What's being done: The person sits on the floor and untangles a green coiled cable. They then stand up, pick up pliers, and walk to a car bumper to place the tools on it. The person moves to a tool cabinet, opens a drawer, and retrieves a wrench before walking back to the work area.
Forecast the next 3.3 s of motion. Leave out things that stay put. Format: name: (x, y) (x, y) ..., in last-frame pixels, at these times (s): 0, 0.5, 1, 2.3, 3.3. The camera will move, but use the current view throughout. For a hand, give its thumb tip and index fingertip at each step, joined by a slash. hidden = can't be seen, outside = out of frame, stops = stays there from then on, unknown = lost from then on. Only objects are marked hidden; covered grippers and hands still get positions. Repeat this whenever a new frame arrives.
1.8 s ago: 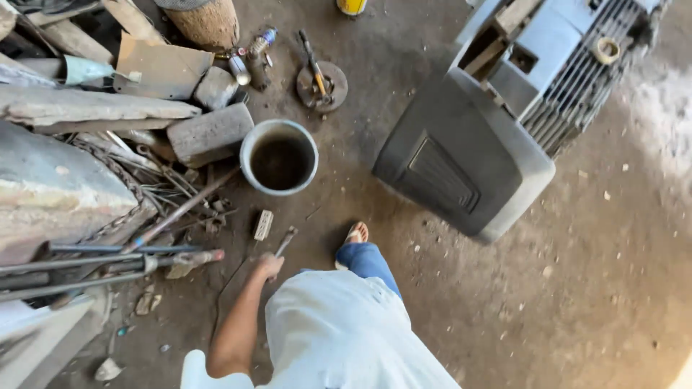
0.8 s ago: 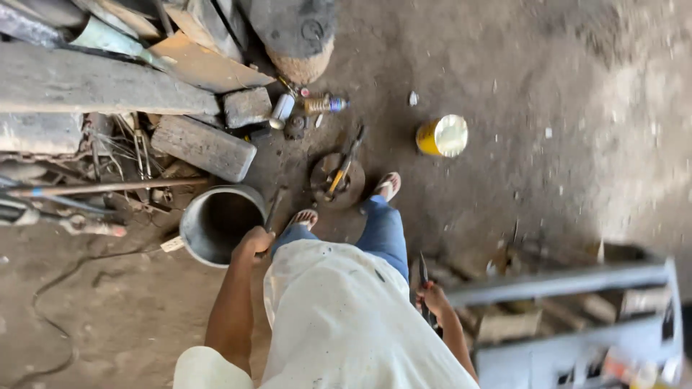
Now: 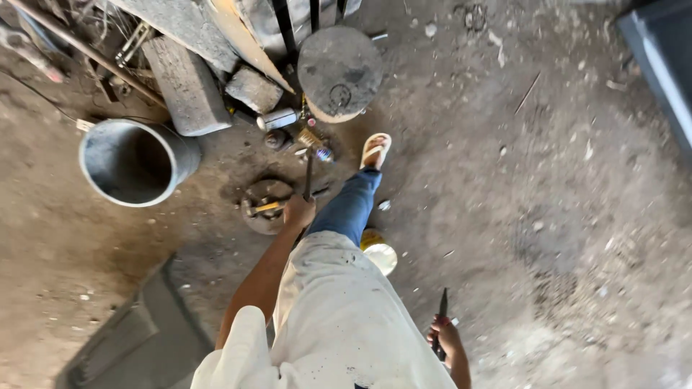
small metal hammer: (308, 175) (333, 72) (328, 91) (328, 91) hidden
red-handled snips: (441, 319) (490, 176) (341, 59) (328, 77) (399, 97)
gas canister with yellow torch head: (278, 119) (278, 119) (278, 119) (274, 94) (325, 71)
left hand: (311, 198)/(305, 205) (340, 103)/(337, 105) (313, 120)/(305, 116) (279, 100)/(258, 89) (331, 77)/(308, 67)
right hand: (430, 323)/(431, 318) (487, 192)/(485, 180) (346, 72)/(345, 60) (327, 82)/(327, 68) (403, 109)/(401, 104)

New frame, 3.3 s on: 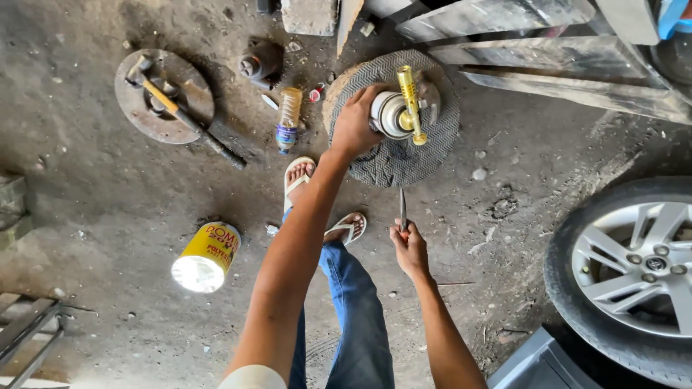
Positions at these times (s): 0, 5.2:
red-handled snips: (403, 215) (448, 207)
gas canister with yellow torch head: (394, 115) (396, 149)
left hand: (390, 129)/(388, 87) (485, 276)/(466, 266)
right hand: (392, 230)/(397, 221) (564, 303)/(561, 294)

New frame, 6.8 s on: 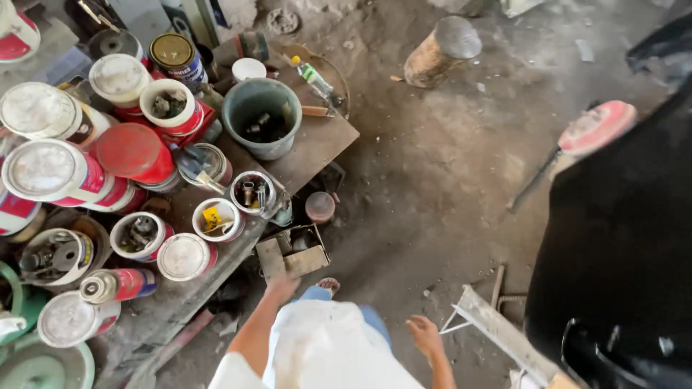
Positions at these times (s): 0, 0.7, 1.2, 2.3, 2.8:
left hand: (296, 284)/(291, 286) (331, 321)/(330, 330) outside outside outside
right hand: (405, 325)/(407, 321) (455, 139)/(454, 140) (313, 281)/(310, 278) outside outside

